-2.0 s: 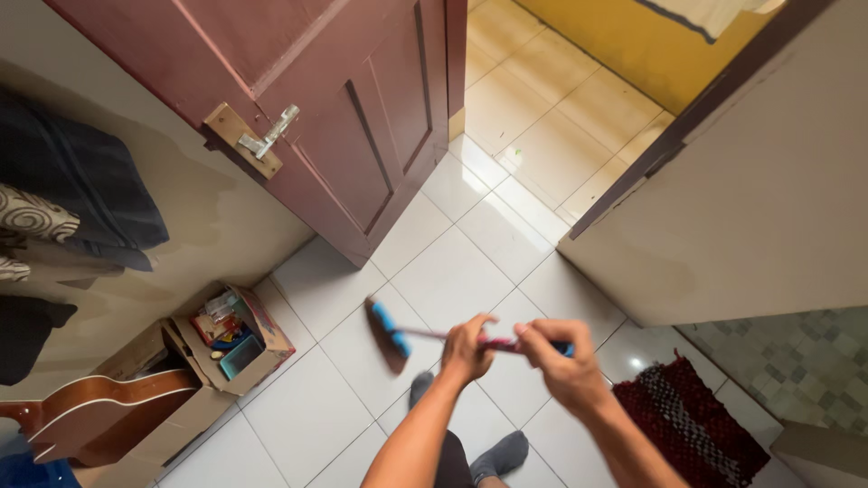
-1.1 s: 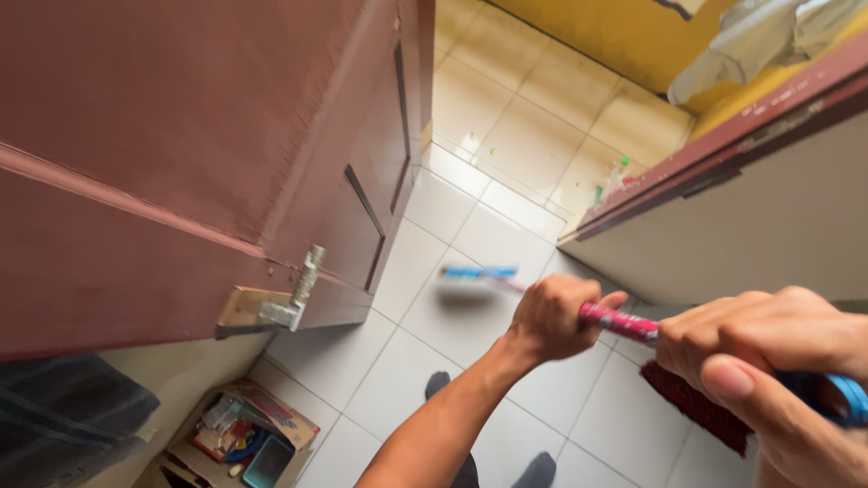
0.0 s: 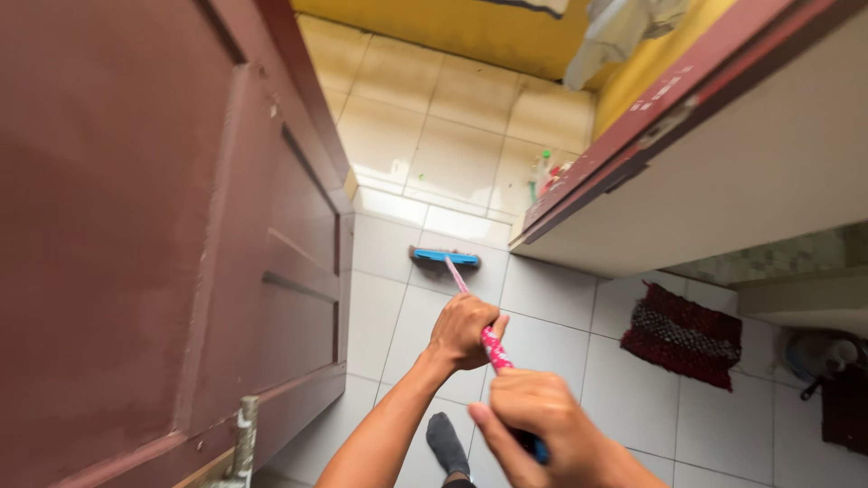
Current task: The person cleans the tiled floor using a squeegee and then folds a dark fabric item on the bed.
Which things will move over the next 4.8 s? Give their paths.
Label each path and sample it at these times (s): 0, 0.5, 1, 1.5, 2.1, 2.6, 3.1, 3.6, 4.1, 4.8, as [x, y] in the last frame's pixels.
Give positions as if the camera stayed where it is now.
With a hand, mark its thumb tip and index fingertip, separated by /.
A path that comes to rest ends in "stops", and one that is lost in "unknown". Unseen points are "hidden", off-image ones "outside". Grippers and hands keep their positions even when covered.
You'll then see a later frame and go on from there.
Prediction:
broom with pink handle and blue head: [462, 287] [561, 284] outside outside [495, 468] [430, 283] [461, 228] [494, 190] [442, 77] [531, 39]
left hand: [504, 320]/[486, 332] [606, 313]/[580, 318] [562, 432]/[538, 447] outside/[431, 479] [513, 398]/[510, 386] [447, 294]/[440, 288] [536, 269]/[507, 287] [527, 243]/[509, 246] [470, 138]/[475, 111] [534, 102]/[529, 107]
right hand: [479, 414]/[531, 436] [665, 390]/[678, 410] [680, 375]/[708, 423] outside outside [442, 402]/[459, 408] [552, 329]/[619, 329] [504, 274]/[540, 291] [546, 76]/[545, 95] [515, 34]/[534, 43]

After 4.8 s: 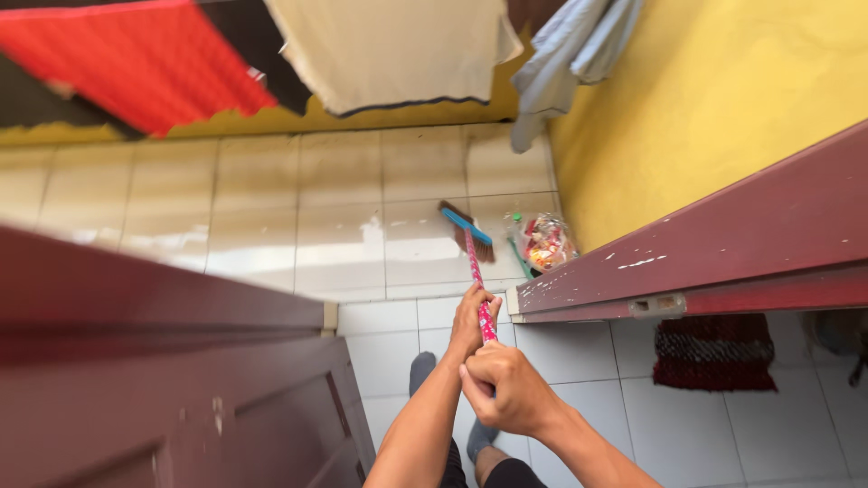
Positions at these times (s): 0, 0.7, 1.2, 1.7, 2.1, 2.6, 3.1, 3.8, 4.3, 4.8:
broom with pink handle and blue head: [477, 278] [334, 189] [475, 169] [507, 81] [520, 145] [552, 122] [551, 145] [518, 254] [548, 287] [542, 347]
left hand: [500, 301]/[496, 304] [386, 214]/[390, 203] [505, 217]/[516, 205] [545, 111]/[548, 110] [529, 191]/[530, 179] [587, 183]/[570, 187] [593, 202]/[579, 202] [540, 276]/[524, 283] [593, 275]/[575, 294] [567, 339]/[553, 346]
right hand: [465, 371]/[492, 390] [407, 201]/[412, 225] [511, 182]/[516, 210] [578, 101]/[573, 107] [530, 157]/[531, 179] [602, 146]/[588, 163] [635, 133]/[607, 167] [540, 332]/[574, 339] [749, 373]/[767, 405] [614, 445]/[656, 459]

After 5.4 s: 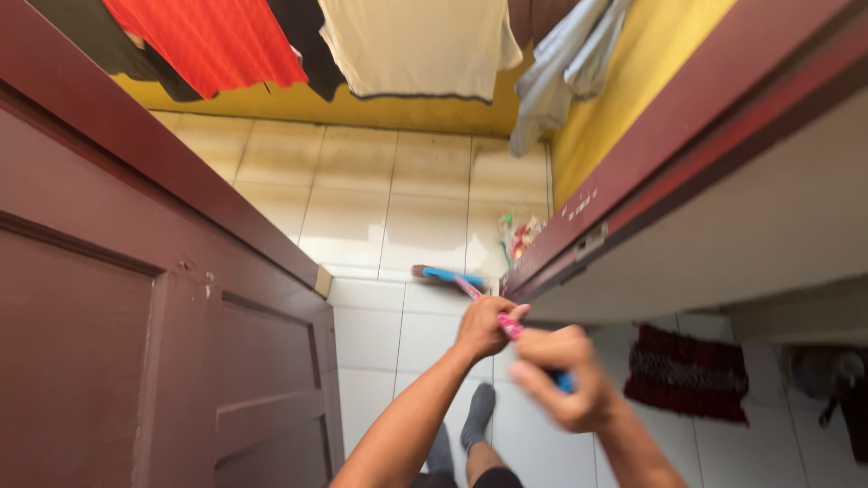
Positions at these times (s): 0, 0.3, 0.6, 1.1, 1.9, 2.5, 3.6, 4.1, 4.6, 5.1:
broom with pink handle and blue head: [477, 296] [478, 317] [468, 318] [418, 225] [468, 154] [440, 139] [414, 50] [329, 104] [397, 98] [399, 97]
left hand: [528, 310]/[518, 316] [507, 346]/[491, 348] [497, 346]/[482, 346] [469, 249]/[474, 234] [490, 195]/[489, 192] [456, 186]/[454, 183] [460, 82]/[452, 93] [367, 142]/[366, 142] [445, 130]/[440, 142] [456, 100]/[450, 119]
right hand: [518, 369]/[546, 376] [467, 441]/[500, 452] [453, 427]/[477, 439] [517, 222]/[518, 245] [444, 180]/[465, 187] [421, 180]/[432, 173] [449, 68]/[458, 69] [376, 79]/[375, 93] [406, 77]/[410, 84] [504, 89]/[501, 110]

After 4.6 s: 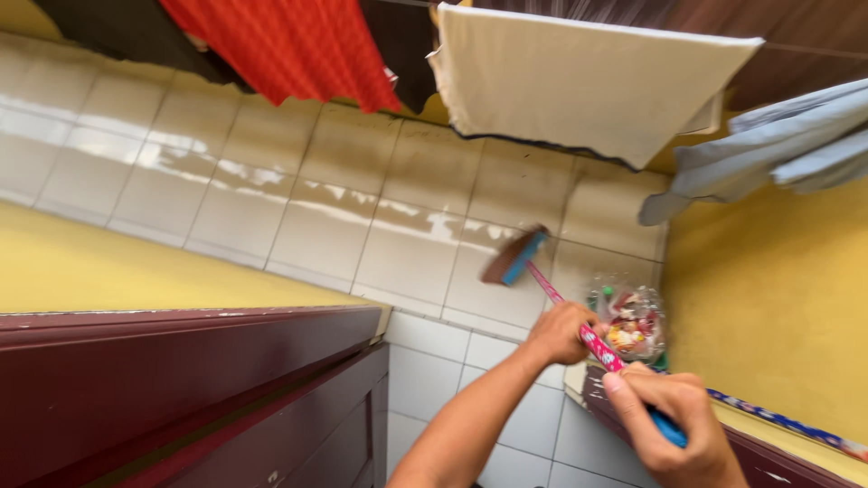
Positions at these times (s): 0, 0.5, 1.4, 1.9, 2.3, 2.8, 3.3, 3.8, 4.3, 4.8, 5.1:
broom with pink handle and blue head: [556, 298] [574, 341] outside outside outside hidden hidden hidden hidden hidden hidden
left hand: [611, 329]/[596, 336] [676, 374]/[649, 383] outside outside outside outside unknown
right hand: [621, 387]/[621, 388] outside outside unknown

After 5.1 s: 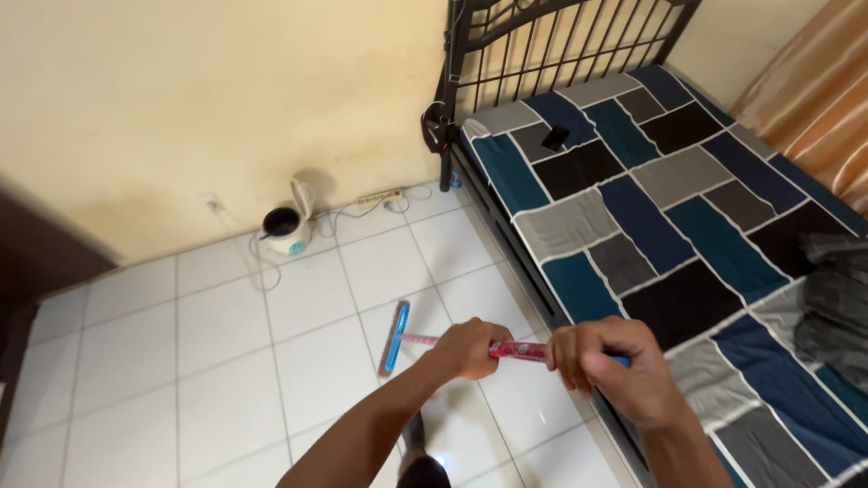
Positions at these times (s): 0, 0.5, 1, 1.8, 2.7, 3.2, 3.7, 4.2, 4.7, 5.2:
broom with pink handle and blue head: [441, 343] [448, 135] [474, 79] [527, 62] [514, 75] [483, 55] [471, 178] [488, 291] [549, 253] [566, 368]
left hand: [488, 361]/[508, 351] [449, 165]/[455, 163] [496, 59]/[490, 67] [535, 61]/[532, 65] [523, 74]/[520, 79] [495, 99]/[497, 105] [462, 226]/[465, 231] [451, 334]/[457, 343] [517, 294]/[518, 308] [503, 387]/[509, 407]
right hand: [595, 358]/[600, 386] [456, 107]/[458, 112] [549, 64]/[553, 64] [545, 123]/[567, 124] [560, 59]/[562, 62] [544, 23]/[530, 38] [469, 186]/[457, 183] [435, 255]/[425, 257] [537, 300]/[520, 298] [555, 316]/[531, 311]

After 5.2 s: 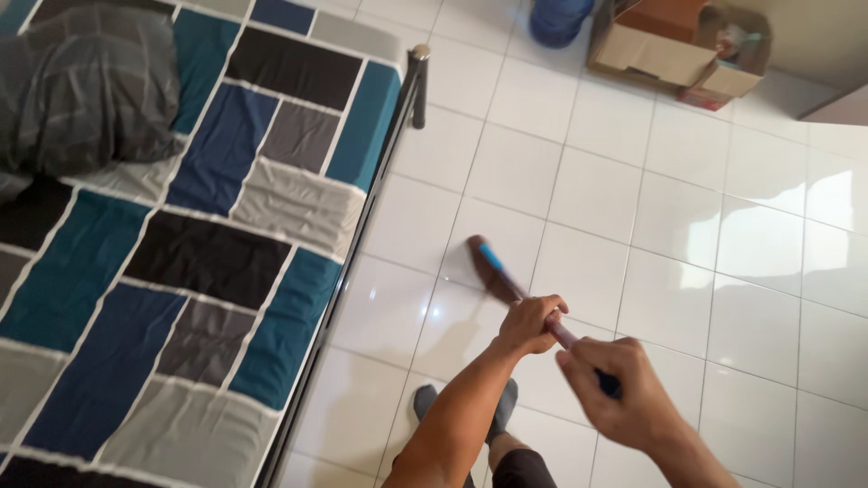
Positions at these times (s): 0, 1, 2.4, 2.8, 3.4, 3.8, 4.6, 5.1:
broom with pink handle and blue head: [522, 298] [577, 218] [585, 58] [552, 27] [600, 6] outside outside outside
left hand: [556, 331]/[565, 312] [603, 246]/[612, 236] [610, 108]/[599, 117] [601, 55]/[607, 62] [612, 58]/[618, 56] outside outside outside
right hand: [569, 354]/[597, 383] [733, 198]/[744, 226] [591, 58]/[616, 71] outside outside outside outside outside

